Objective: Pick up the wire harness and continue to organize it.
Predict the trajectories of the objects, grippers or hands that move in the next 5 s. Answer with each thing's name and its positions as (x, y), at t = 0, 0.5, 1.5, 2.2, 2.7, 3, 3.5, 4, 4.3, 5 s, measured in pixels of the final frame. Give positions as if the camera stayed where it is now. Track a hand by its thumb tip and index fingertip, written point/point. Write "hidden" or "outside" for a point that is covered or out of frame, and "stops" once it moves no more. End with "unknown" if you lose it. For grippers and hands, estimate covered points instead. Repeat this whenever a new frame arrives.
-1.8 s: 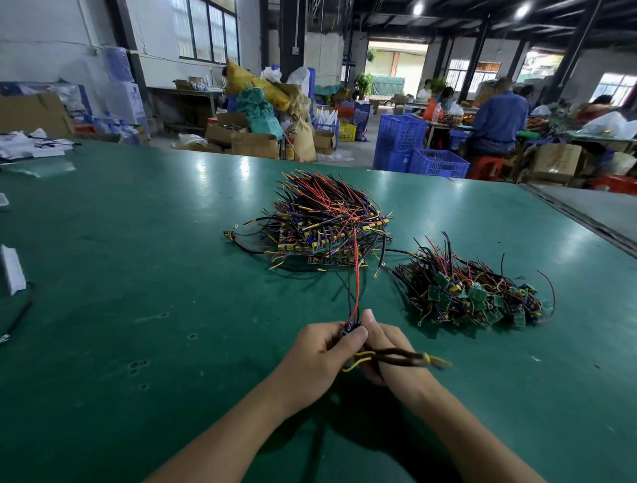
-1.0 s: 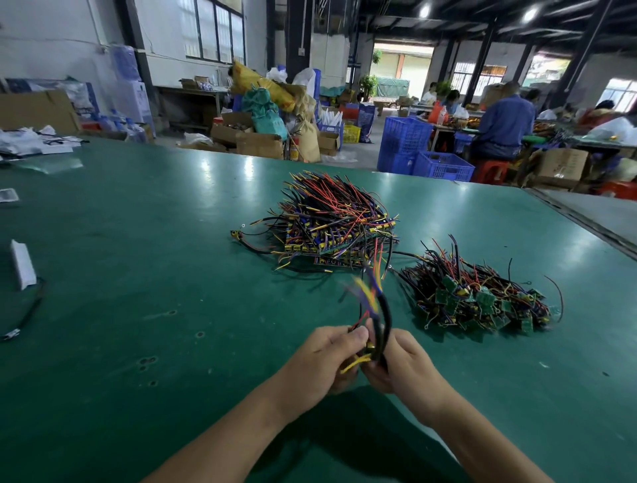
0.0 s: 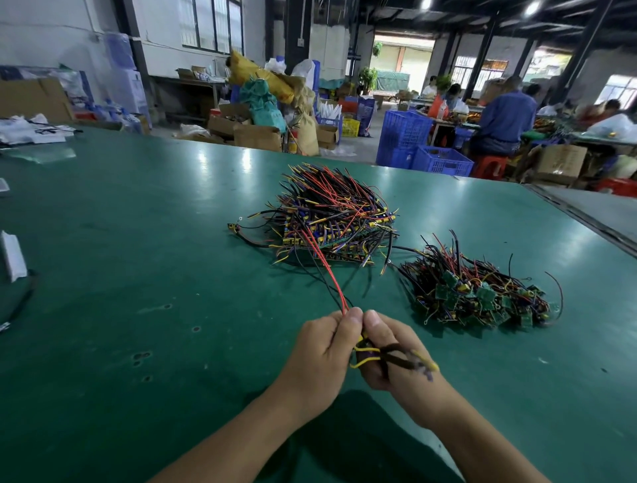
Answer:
small circuit board wire harness: (364, 341) (368, 345) (371, 355) (373, 347) (376, 340) (376, 329) (378, 316) (387, 330) (405, 308) (411, 315)
small circuit board wire harness: (353, 339) (358, 343) (359, 359) (362, 341) (357, 340) (363, 345) (355, 335) (353, 348) (361, 356) (351, 377)
left hand: (358, 309)/(353, 344) (369, 313)/(367, 347) (394, 366)/(360, 398) (381, 337)/(373, 369) (373, 338)/(370, 365) (367, 323)/(367, 365) (357, 313)/(355, 358) (364, 324)/(347, 373) (353, 327)/(352, 377) (369, 411)/(382, 340)
right hand: (366, 312)/(361, 352) (367, 307)/(346, 348) (366, 333)/(381, 371) (374, 322)/(372, 358) unknown

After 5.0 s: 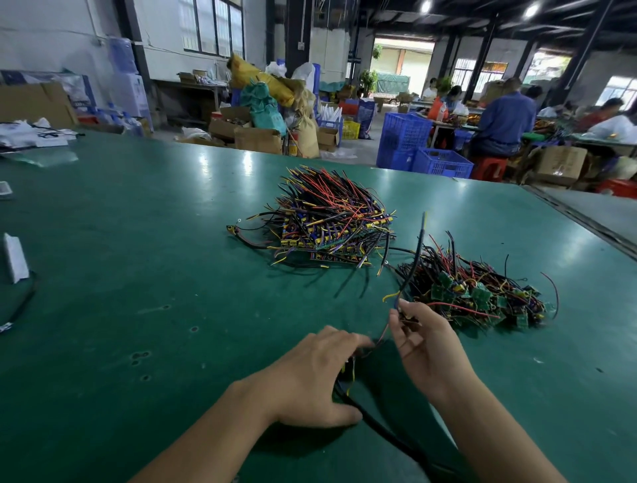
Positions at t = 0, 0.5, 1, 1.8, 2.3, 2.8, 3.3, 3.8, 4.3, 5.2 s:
small circuit board wire harness: (406, 315) (418, 303) (401, 317) (344, 342) (342, 331) (343, 331) (386, 284) (466, 271) hidden hidden
small circuit board wire harness: (346, 376) (326, 333) (317, 302) (334, 332) (329, 324) (333, 326) (378, 278) (461, 269) hidden hidden
left hand: (364, 409)/(376, 339) (326, 335)/(329, 324) (310, 292)/(314, 292) (369, 321)/(367, 333) (321, 289)/(336, 310) (301, 281)/(332, 295) (279, 279)/(292, 291) (326, 297)/(321, 333) (348, 329)/(342, 309) (326, 251)/(326, 251)
right hand: (396, 304)/(398, 304) (392, 313)/(385, 289) (377, 302)/(363, 315) (335, 354)/(316, 344) (345, 319)/(327, 316) (347, 340)/(339, 330) (389, 300)/(390, 291) (465, 261)/(469, 255) (389, 278)/(391, 286) (369, 310)/(380, 294)

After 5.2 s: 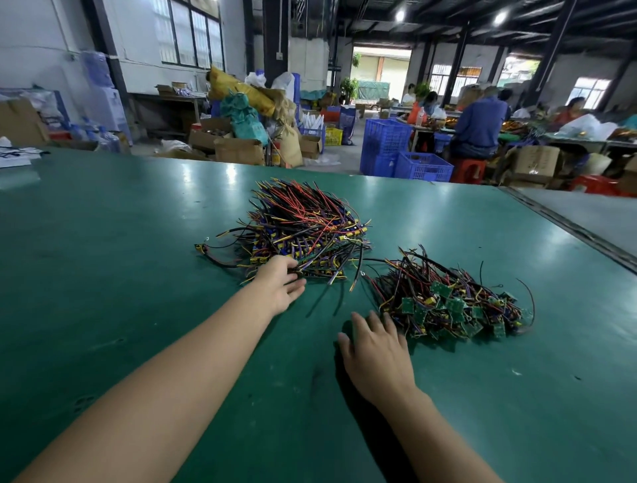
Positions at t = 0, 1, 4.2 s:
wired circuit board panel: (304, 221) (313, 207) (297, 348)
left hand: (296, 268)/(296, 268) (310, 202)/(298, 208) (196, 299)/(232, 306)
right hand: (341, 330)/(354, 310) (324, 342)/(317, 334) (325, 342)/(325, 334)

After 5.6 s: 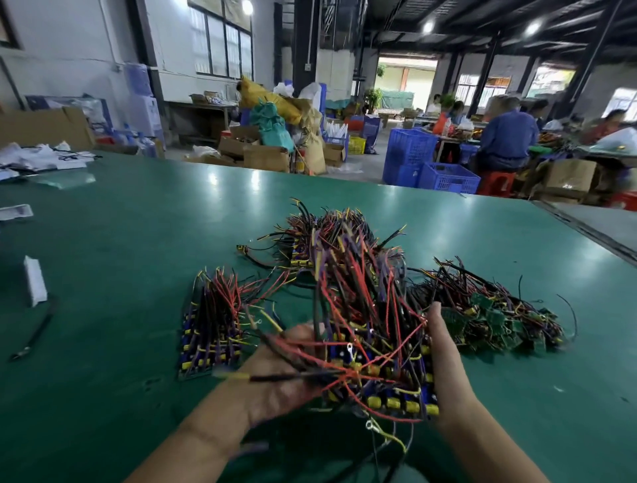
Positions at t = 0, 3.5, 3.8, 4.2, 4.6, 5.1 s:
wired circuit board panel: (376, 359) (391, 345) (385, 349) (393, 333) (399, 327) (379, 336)
right hand: (438, 299)/(398, 304) (394, 322)/(382, 325) (386, 329)/(372, 326) (409, 314)/(389, 313) (410, 317)/(403, 316) (378, 329)/(379, 335)

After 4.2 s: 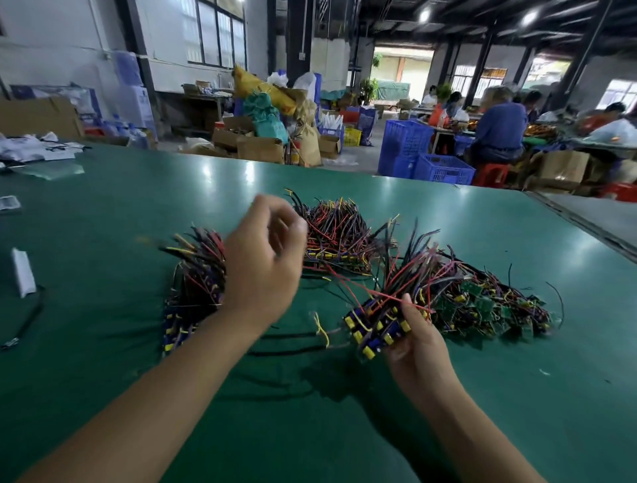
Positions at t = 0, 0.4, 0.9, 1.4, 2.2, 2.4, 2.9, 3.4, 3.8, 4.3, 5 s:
wired circuit board panel: (382, 319) (389, 312) (369, 320) (364, 325) (385, 317) (372, 333) (346, 371) (353, 374) stops
small circuit board wire harness: hidden hidden hidden hidden (303, 309) (286, 298) (325, 295) (374, 300) (370, 316) (366, 323) (370, 320)
left hand: (304, 221)/(303, 222) (386, 342)/(372, 374) (321, 277)/(320, 313) (319, 309)/(321, 312) (298, 258)/(312, 291) (295, 253)/(295, 278) (330, 300)/(321, 291) (368, 304)/(365, 290) (355, 307)/(357, 299) (352, 323)/(352, 317) (348, 319)/(354, 318)
right hand: (399, 300)/(380, 300) (400, 303)/(394, 302) (367, 315)/(369, 320) (351, 329)/(346, 327) (377, 309)/(364, 307) (368, 315)/(355, 325) (342, 345)/(387, 381) (402, 290)/(366, 320) (371, 320)/(369, 322) (354, 336)/(352, 317) (370, 326)/(357, 311)

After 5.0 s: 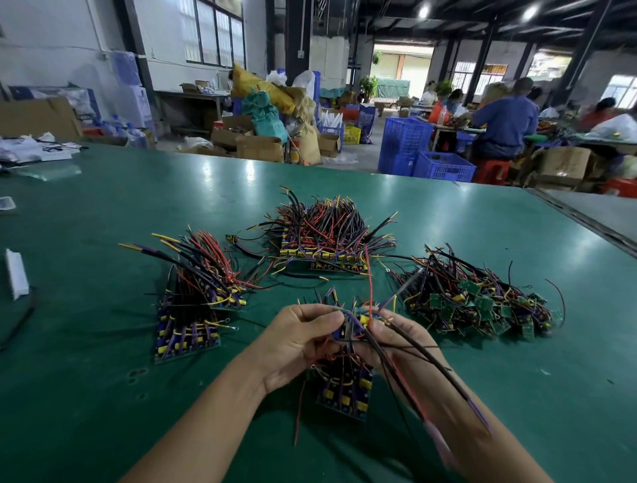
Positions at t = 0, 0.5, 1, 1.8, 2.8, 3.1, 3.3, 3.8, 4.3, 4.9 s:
small circuit board wire harness: (366, 321) (380, 315) (368, 328) (370, 320) (374, 325) (366, 322) (362, 326) (385, 312) (380, 325) (425, 317)
small circuit board wire harness: hidden hidden hidden (339, 324) (348, 332) (328, 312) (324, 307) (313, 301) (370, 325) (419, 323)
small circuit board wire harness: (340, 329) (313, 325) hidden hidden hidden hidden hidden hidden hidden (313, 344)
left hand: (343, 320)/(350, 319) (321, 319)/(328, 323) (365, 328)/(364, 326) (342, 310)/(351, 307) (384, 342)/(355, 306) (358, 308)/(332, 297) (347, 303)/(323, 293) (330, 290)/(320, 293) (358, 300)/(367, 296) (316, 352)/(341, 328)
right hand: (366, 327)/(354, 312) (389, 314)/(379, 301) (360, 337)/(360, 325) (370, 325)/(363, 309) (369, 324)/(382, 310) (352, 343)/(345, 313) (358, 348)/(339, 325) (382, 308)/(370, 316) (358, 314)/(347, 309) (411, 290)/(405, 318)

